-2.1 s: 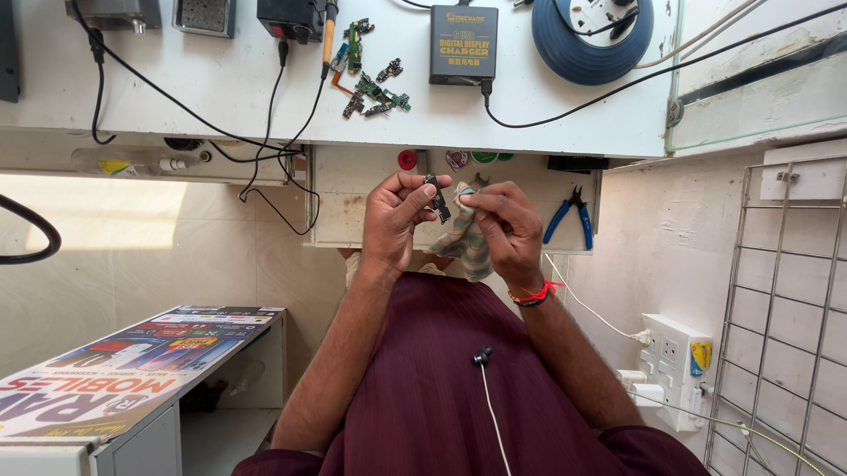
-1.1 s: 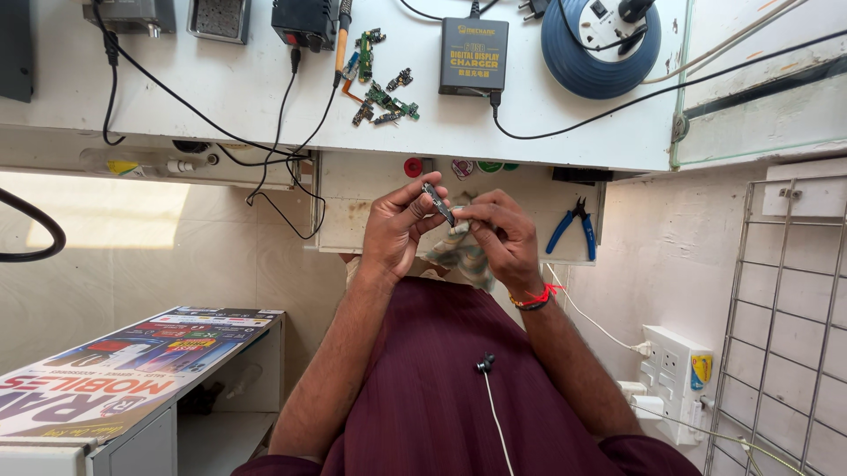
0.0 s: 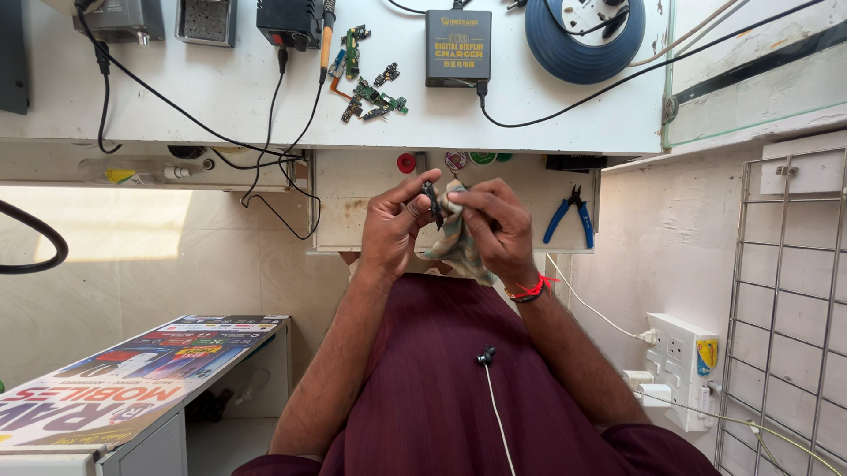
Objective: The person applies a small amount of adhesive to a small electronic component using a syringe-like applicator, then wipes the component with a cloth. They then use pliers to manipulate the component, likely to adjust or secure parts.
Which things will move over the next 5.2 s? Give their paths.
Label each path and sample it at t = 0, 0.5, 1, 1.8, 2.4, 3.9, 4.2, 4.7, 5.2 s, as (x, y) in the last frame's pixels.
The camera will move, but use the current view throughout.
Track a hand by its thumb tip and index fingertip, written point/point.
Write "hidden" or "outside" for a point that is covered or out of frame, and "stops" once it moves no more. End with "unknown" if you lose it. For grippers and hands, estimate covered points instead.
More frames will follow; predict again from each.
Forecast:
small black circuit board: (434, 204) (445, 204) (448, 206) (442, 195) (447, 210) (451, 207) (451, 205) (458, 216) (447, 199)
striped cloth: (455, 242) (458, 240) (461, 234) (452, 237) (456, 235) (467, 237) (470, 237) (477, 243) (461, 232)
left hand: (427, 200)/(431, 174) (435, 198)/(438, 175) (440, 199)/(444, 176) (435, 187)/(439, 172) (437, 200)/(444, 182) (448, 208)/(452, 188) (452, 211)/(441, 179) (460, 218)/(446, 184) (446, 208)/(428, 181)
right hand: (462, 210)/(450, 199) (461, 196)/(450, 184) (472, 200)/(463, 185) (466, 223)/(452, 212) (459, 203)/(450, 187) (479, 197)/(475, 188) (467, 199)/(471, 191) (474, 203)/(476, 200) (463, 199)/(467, 196)

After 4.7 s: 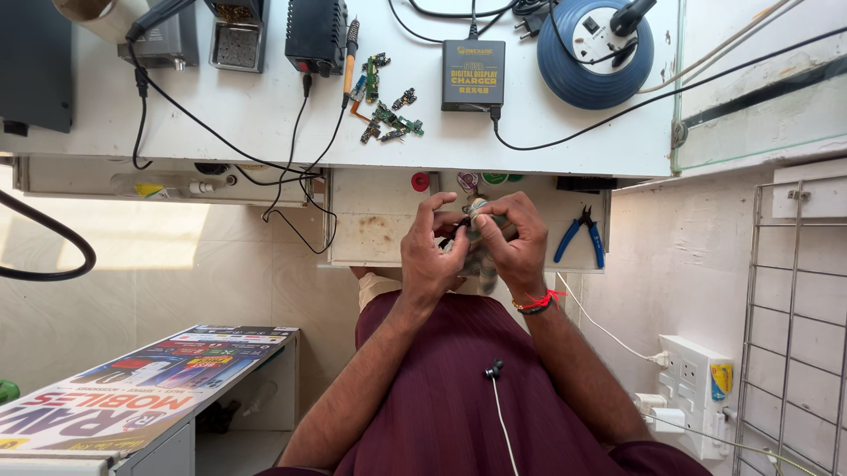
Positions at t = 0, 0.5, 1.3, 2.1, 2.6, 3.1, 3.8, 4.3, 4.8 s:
small black circuit board: (462, 225) (451, 208) (382, 206) (392, 181) stops
striped cloth: (480, 251) (465, 240) (463, 235) (461, 264) (542, 297) (562, 294) (431, 258) (391, 254) (388, 234)
blue-handled cutting pliers: (582, 231) (582, 231) (582, 231) (582, 231) (586, 224) (533, 221) (402, 225) (375, 217) (356, 190)
left hand: (463, 226)/(450, 193) (450, 217)/(432, 189) (372, 192)/(371, 180) (456, 214)/(458, 204) (580, 234)/(564, 205) (535, 220)/(534, 230) (387, 231)/(392, 252) (359, 219)/(363, 229) (324, 184)/(343, 210)
right hand: (477, 211)/(479, 209) (466, 208)/(471, 205) (504, 244)/(500, 241) (498, 314)/(488, 307) (564, 356)/(553, 350) (632, 327)/(613, 323) (410, 218)/(406, 219) (387, 215)/(376, 211) (413, 206)/(422, 190)

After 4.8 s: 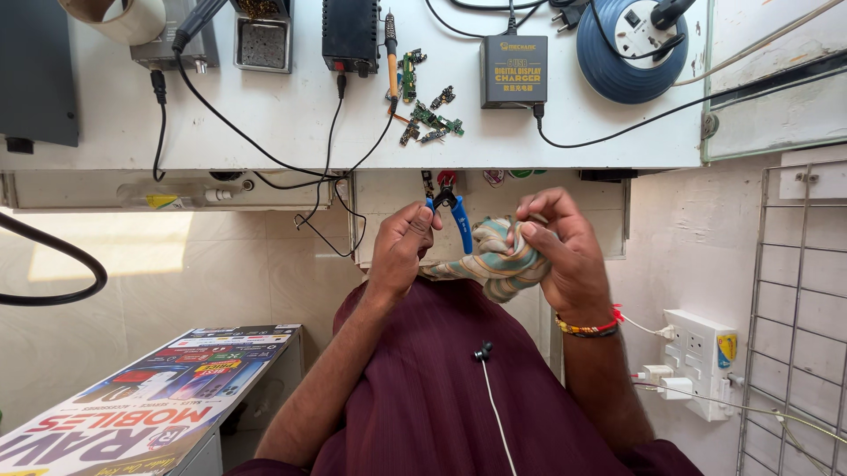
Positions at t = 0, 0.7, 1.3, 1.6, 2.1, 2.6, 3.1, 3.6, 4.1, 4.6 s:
striped cloth: (500, 258) (457, 242) (460, 242) (469, 242) (470, 239) (484, 228) (471, 239) (485, 238) (471, 227) (468, 236)
blue-handled cutting pliers: (447, 210) (444, 215) (445, 209) (450, 202) (453, 204) (474, 216) (473, 224) (469, 222) (478, 231) (464, 224)
left hand: (424, 208)/(437, 232) (437, 217)/(448, 231) (441, 213)/(448, 223) (445, 214)/(449, 225) (448, 212)/(448, 224) (466, 222)/(470, 234) (449, 211)/(459, 237) (453, 211)/(465, 225) (463, 219)/(459, 234) (448, 216)/(448, 237)
right hand: (526, 231)/(534, 214) (455, 207)/(471, 192) (452, 196)/(478, 190) (461, 195)/(485, 187) (464, 195)/(496, 180) (487, 181)/(518, 174) (494, 195)/(502, 180) (482, 214)/(503, 203) (485, 204)/(501, 189) (482, 202)/(500, 187)

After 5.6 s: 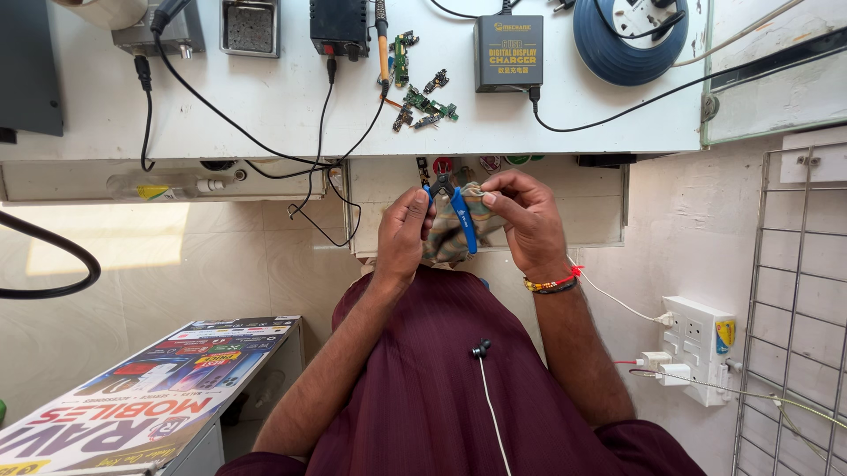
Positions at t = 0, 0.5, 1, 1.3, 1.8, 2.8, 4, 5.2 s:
striped cloth: (459, 231) (492, 223) (516, 224) (539, 221) (525, 223) (535, 217) (533, 232) (551, 230)
blue-handled cutting pliers: (445, 202) (453, 206) (477, 208) (470, 207) (429, 244) (414, 239) (477, 236) (500, 242)
left hand: (421, 190)/(435, 215) (429, 190)/(441, 221) (454, 192)/(462, 222) (446, 201)/(457, 227) (449, 243)/(434, 272) (438, 232)/(435, 223) (484, 252)/(488, 240) (519, 248)/(516, 243)
right hand: (487, 197)/(488, 185) (535, 212)/(541, 194) (554, 218)/(554, 216) (486, 247)/(485, 221) (564, 219)/(560, 201) (465, 235)/(468, 228) (506, 238)/(503, 234) (529, 238)/(522, 235)

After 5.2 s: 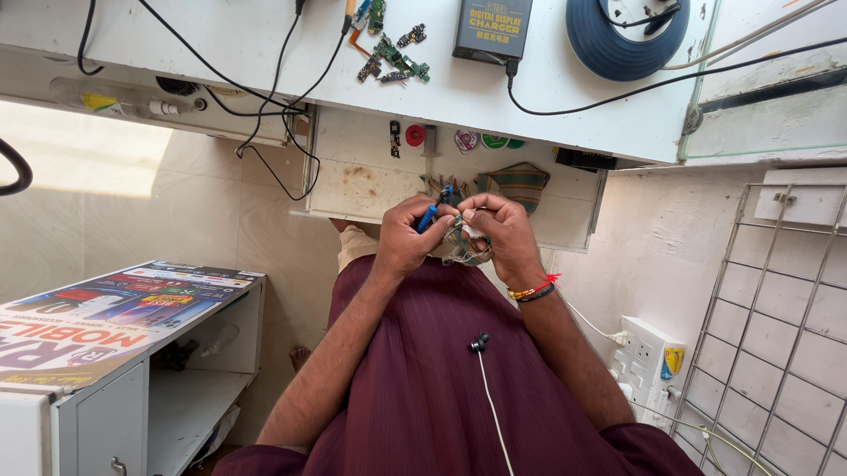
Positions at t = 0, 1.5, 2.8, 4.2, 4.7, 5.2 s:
striped cloth: (492, 209) (435, 199) (421, 171) (479, 170) (477, 170) (471, 167)
blue-handled cutting pliers: (435, 209) (396, 183) (361, 152) (401, 129) (405, 134) (392, 138)
left hand: (454, 218)/(452, 213) (385, 181)/(386, 214) (345, 144)/(334, 180) (384, 144)/(384, 103) (389, 151)/(397, 122) (383, 150)/(389, 121)
right hand: (466, 211)/(462, 208) (405, 170)/(413, 150) (422, 145)/(427, 118) (409, 142)/(445, 132) (403, 139)/(438, 130) (399, 141)/(432, 126)

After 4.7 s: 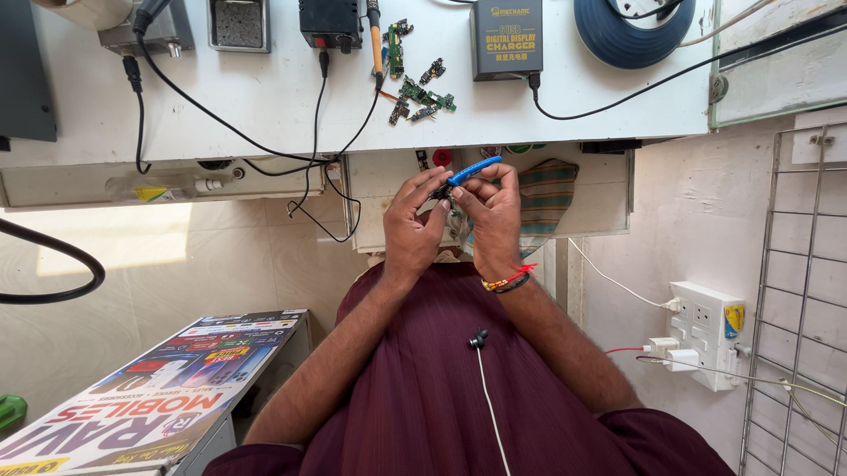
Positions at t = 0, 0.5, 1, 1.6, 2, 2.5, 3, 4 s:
striped cloth: (533, 201) (527, 200) (517, 201) (521, 207) (489, 226) (495, 214) (485, 223) (487, 204)
blue-handled cutting pliers: (457, 184) (445, 189) (433, 189) (443, 200) (466, 210) (466, 213) hidden hidden
left hand: (446, 203)/(449, 175) (441, 203)/(441, 176) (424, 201)/(421, 175) (439, 210)/(448, 178) (449, 201)/(449, 172) (448, 198)/(445, 183) (464, 206)/(466, 187) (454, 198)/(455, 187)
right hand: (457, 189)/(485, 171) (452, 190)/(478, 168) (459, 193)/(461, 187) (447, 195)/(450, 187) (464, 193)/(467, 185) (464, 217)/(471, 195) (478, 194)/(480, 188) (463, 188)/(493, 188)

